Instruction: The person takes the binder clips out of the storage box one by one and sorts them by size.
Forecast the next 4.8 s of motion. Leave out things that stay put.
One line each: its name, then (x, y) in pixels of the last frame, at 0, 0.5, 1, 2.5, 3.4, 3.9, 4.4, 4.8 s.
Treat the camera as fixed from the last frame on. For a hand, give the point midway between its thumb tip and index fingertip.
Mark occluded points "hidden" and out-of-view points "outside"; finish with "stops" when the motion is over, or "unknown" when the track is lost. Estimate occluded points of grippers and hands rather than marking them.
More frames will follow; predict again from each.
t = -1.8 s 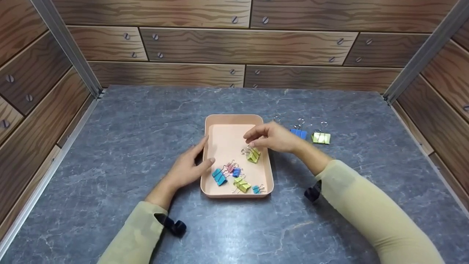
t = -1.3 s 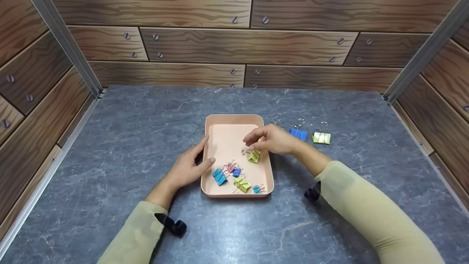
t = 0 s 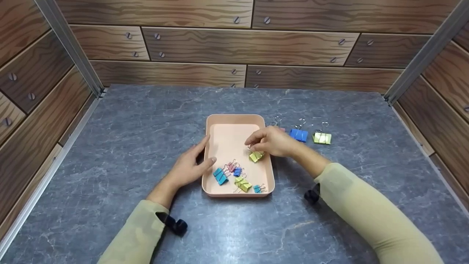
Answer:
yellow-green medium binder clip: (256, 156) (255, 146) (264, 135) (286, 141) (281, 149) stops
right hand: (254, 151) (256, 141) (267, 129) (288, 134) (286, 142) stops

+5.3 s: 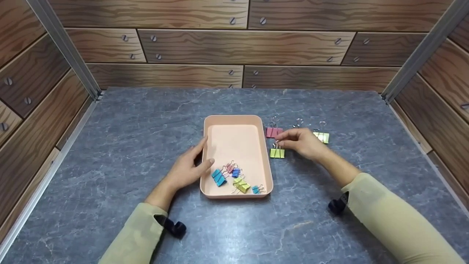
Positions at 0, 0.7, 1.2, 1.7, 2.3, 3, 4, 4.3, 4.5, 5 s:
right hand: (283, 145) (283, 145) (284, 144) (287, 134) (261, 152) (243, 181) (240, 190) stops

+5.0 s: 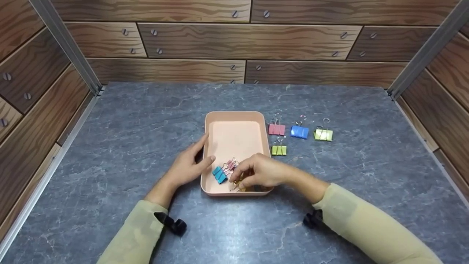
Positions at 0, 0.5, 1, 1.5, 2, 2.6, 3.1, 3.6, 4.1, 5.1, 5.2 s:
yellow-green medium binder clip: (243, 186) (244, 187) (243, 186) (242, 181) (251, 163) (278, 140) (291, 136) (298, 138) (299, 143) (300, 149) (300, 150)
right hand: (242, 188) (242, 186) (243, 182) (244, 175) (255, 156) (282, 133) (297, 128) (304, 131) (305, 136) (307, 142) (307, 142)

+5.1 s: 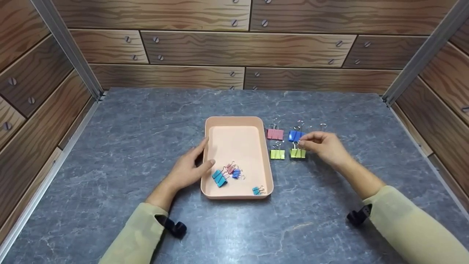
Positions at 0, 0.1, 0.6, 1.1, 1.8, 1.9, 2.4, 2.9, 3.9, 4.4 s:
right hand: (305, 146) (305, 146) (306, 148) (306, 148) (307, 148) (306, 148) (307, 147) (312, 142) (254, 156) (239, 166)

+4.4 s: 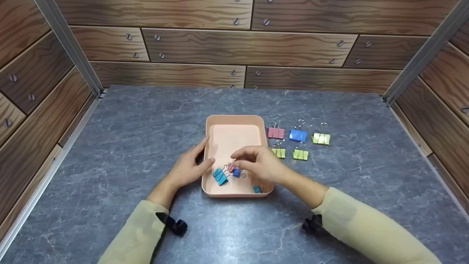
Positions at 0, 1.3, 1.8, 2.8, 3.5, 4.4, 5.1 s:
teal medium binder clip: (220, 177) (220, 177) (220, 177) (226, 177) (240, 167) (290, 149) (312, 148)
right hand: (240, 164) (232, 170) (230, 171) (233, 167) (247, 157) (296, 139) (317, 139)

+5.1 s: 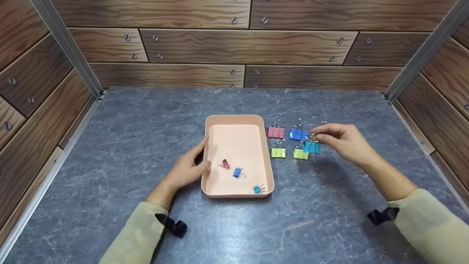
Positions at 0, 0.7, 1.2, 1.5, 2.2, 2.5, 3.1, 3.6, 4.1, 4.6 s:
teal medium binder clip: (312, 147) (322, 150) (325, 155) stops
right hand: (318, 138) (328, 141) (331, 146) (333, 146) (333, 147) (332, 147) (339, 137) (303, 143) (269, 175) (265, 186)

